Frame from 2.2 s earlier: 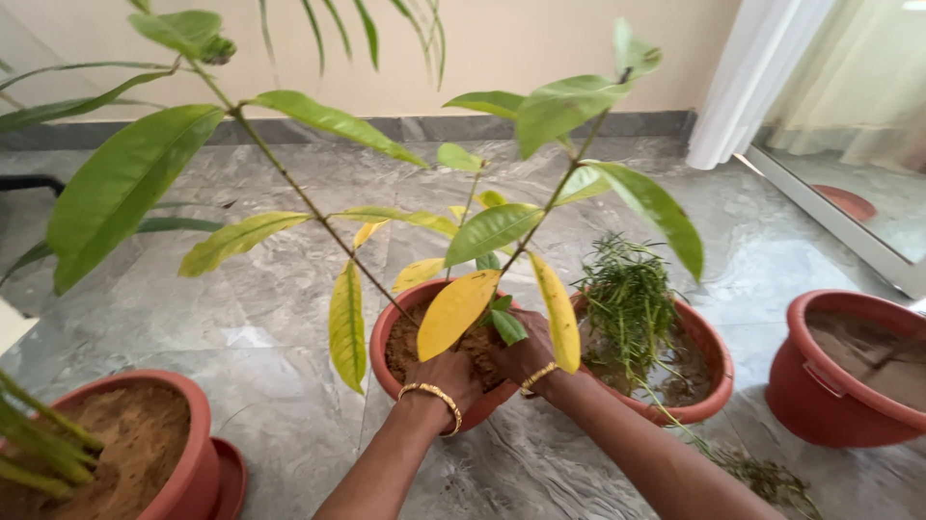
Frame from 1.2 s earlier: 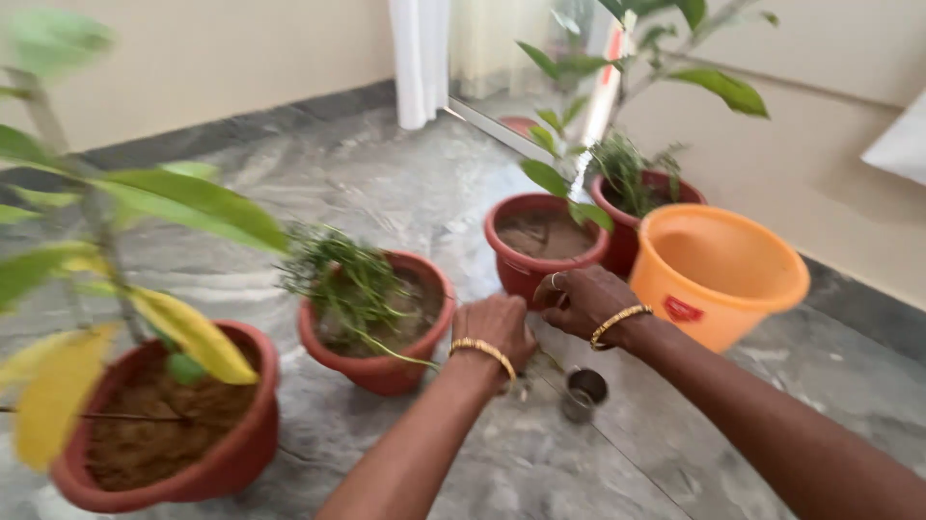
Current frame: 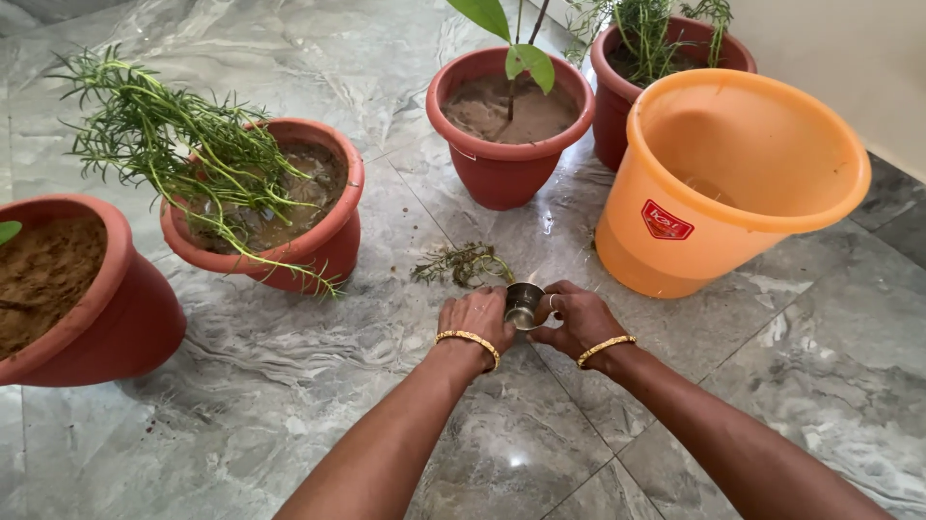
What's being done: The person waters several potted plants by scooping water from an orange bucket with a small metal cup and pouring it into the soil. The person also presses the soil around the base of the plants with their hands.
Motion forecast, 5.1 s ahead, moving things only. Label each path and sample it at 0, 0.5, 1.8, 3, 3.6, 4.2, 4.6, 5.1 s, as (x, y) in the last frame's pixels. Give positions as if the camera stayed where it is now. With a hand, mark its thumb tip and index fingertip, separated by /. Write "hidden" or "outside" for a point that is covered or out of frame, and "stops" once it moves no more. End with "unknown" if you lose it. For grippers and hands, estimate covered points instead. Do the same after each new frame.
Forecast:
small metal cup: (522, 306) (476, 273) outside outside outside outside outside outside
left hand: (508, 324)/(499, 299) (459, 315)/(439, 266) (29, 284)/outside (15, 301)/(32, 311) (3, 285)/(22, 288) outside/(27, 280) outside/(4, 293) outside
right hand: (532, 338)/(540, 321) (484, 302)/(501, 284) outside/(15, 214) outside outside outside outside outside

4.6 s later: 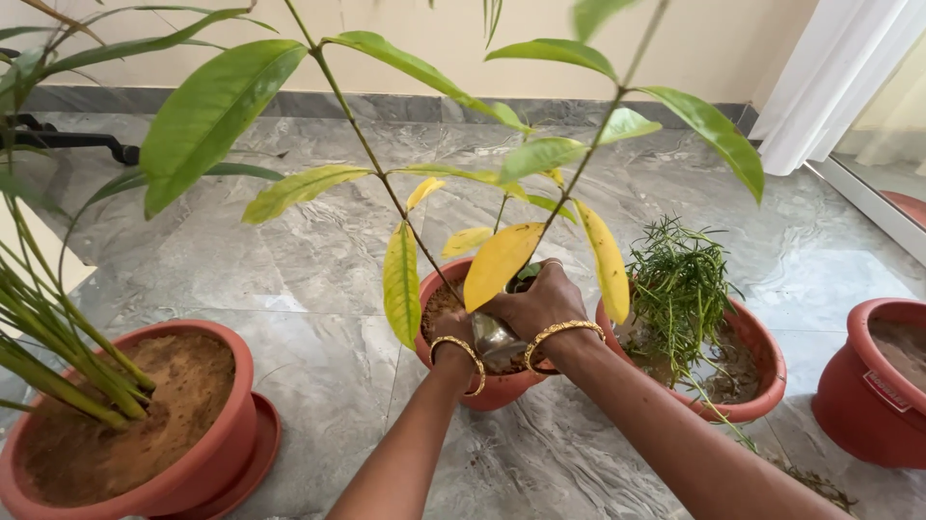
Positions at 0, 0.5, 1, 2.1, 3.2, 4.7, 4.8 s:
small metal cup: (496, 335) (498, 335) (487, 344) (465, 287) (465, 287) (582, 324) (628, 328)
left hand: (461, 302)/(466, 313) (465, 313)/(465, 328) (454, 301)/(473, 317) (483, 318)/(450, 263) (446, 319)/(441, 261) (623, 355)/(568, 317) (669, 358)/(607, 318)
right hand: (479, 302)/(533, 291) (480, 305)/(509, 298) (478, 318)/(503, 289) (482, 308)/(476, 299) (481, 311)/(487, 291) (604, 325)/(608, 328) (655, 348)/(661, 339)

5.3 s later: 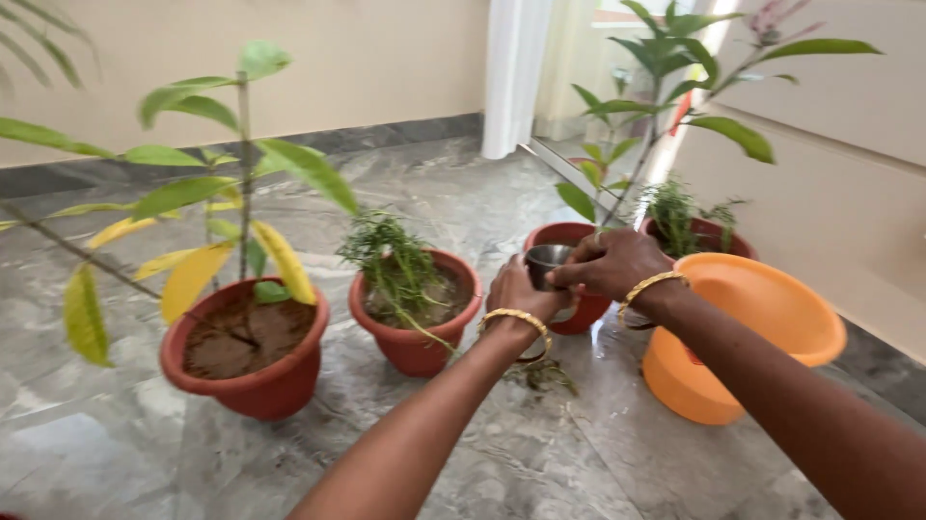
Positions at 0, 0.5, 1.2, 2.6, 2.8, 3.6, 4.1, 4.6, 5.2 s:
small metal cup: (548, 272) (746, 265) (794, 313) (766, 310) (750, 314) (586, 348) (565, 355) (573, 344) (525, 377)
orange plastic bucket: (735, 337) (735, 337) (726, 360) (709, 370) (693, 382) (548, 402) (535, 400) (548, 383) (550, 387)
left hand: (577, 295)/(532, 267) (712, 304)/(686, 272) (708, 311)/(687, 295) (660, 314)/(648, 319) (645, 317)/(630, 319) (484, 362)/(474, 376) (460, 369)/(450, 375) (476, 356)/(465, 363) (484, 364)/(460, 303)
right hand: (556, 279)/(571, 276) (754, 258)/(779, 267) (800, 296)/(821, 315) (776, 292)/(791, 311) (758, 296)/(776, 315) (591, 328)/(606, 337) (565, 333)/(579, 340) (571, 339)/(591, 337) (537, 399)/(537, 378)

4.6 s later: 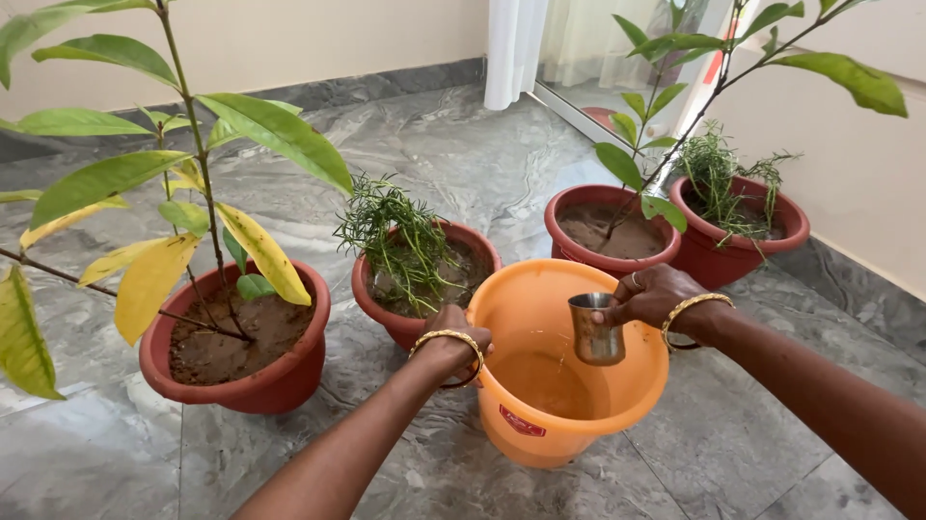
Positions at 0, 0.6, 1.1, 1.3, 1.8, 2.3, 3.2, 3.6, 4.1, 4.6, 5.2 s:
small metal cup: (596, 328) (540, 362) (517, 377) (517, 374) (523, 317) (415, 250) (287, 284) (283, 304) (262, 310) (251, 324) (211, 341)
left hand: (487, 343)/(475, 349) (497, 352)/(468, 284) (488, 349)/(466, 281) (488, 350)/(466, 281) (499, 325)/(472, 288) (428, 281)/(390, 229) (279, 315)/(251, 270) (219, 338)/(209, 324) (200, 330)/(163, 329) (229, 317)/(204, 320) (223, 320)/(220, 319)
right hand: (595, 324)/(616, 320) (554, 386)/(553, 363) (533, 393)/(529, 374) (533, 394)/(531, 373) (534, 324)/(545, 313) (422, 261)/(446, 251) (263, 297)/(292, 258) (258, 327)/(270, 286) (241, 326)/(251, 275) (227, 331)/(244, 307) (181, 331)/(211, 326)

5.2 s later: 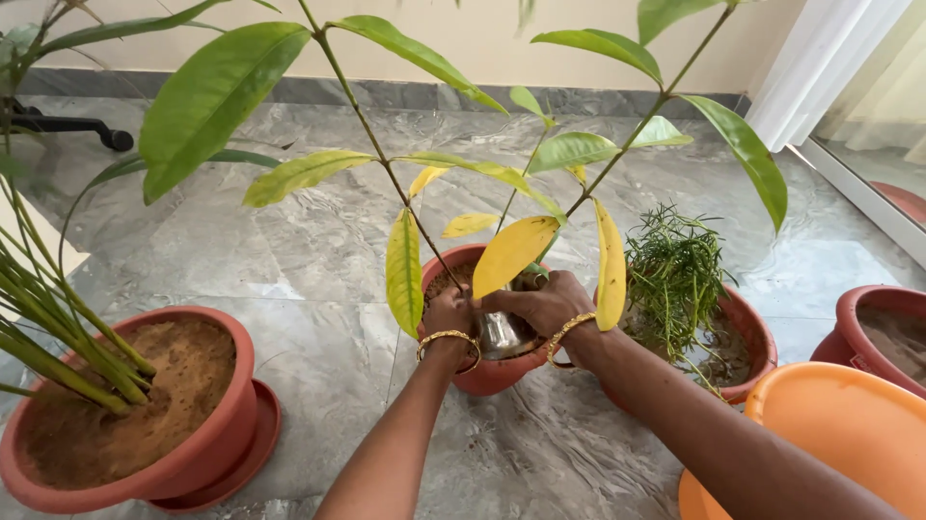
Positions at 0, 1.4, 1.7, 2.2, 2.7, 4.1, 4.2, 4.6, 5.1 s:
small metal cup: (503, 326) (543, 306) (548, 312) (526, 320) (530, 317) (551, 313) (553, 304) (555, 271) (509, 254)
left hand: (473, 297)/(467, 293) (491, 283)/(471, 291) (496, 285)/(468, 296) (485, 295)/(483, 318) (496, 287)/(478, 317) (492, 322)/(481, 310) (491, 324)/(481, 309) (490, 323)/(482, 308) (489, 317)/(483, 299)
right hand: (489, 310)/(500, 310) (522, 312)/(525, 272) (528, 313)/(539, 289) (505, 306)/(542, 315) (525, 307)/(523, 300) (552, 341)/(548, 301) (555, 334)/(551, 281) (545, 281)/(541, 246) (532, 287)/(520, 249)

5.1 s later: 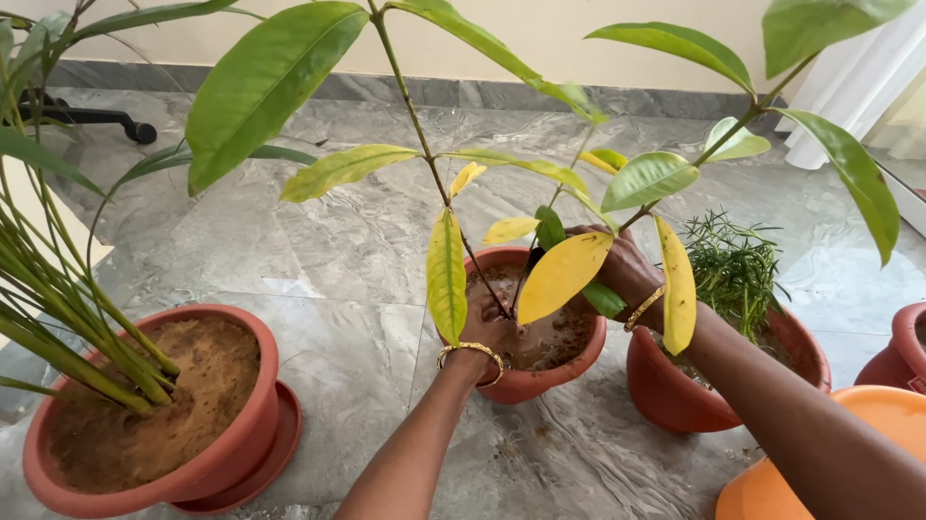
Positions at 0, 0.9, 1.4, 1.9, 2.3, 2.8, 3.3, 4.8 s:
small metal cup: (547, 263) (539, 254) (616, 289) (846, 386) outside outside (866, 513) (681, 320)
orange plastic bucket: (839, 462) (839, 462) (839, 462) (839, 462) (839, 462) outside outside (897, 510)
left hand: (518, 325)/(512, 307) (521, 309)/(510, 306) (534, 307)/(498, 313) (675, 344)/(657, 340) (898, 467)/(896, 427) (855, 491)/(888, 469) (864, 492)/(895, 464) (591, 347)/(580, 338)
right hand: (571, 299)/(559, 259) (565, 285)/(548, 253) (611, 326)/(617, 270) (846, 408)/(828, 336) outside/(920, 504) outside outside (674, 337)/(698, 330)

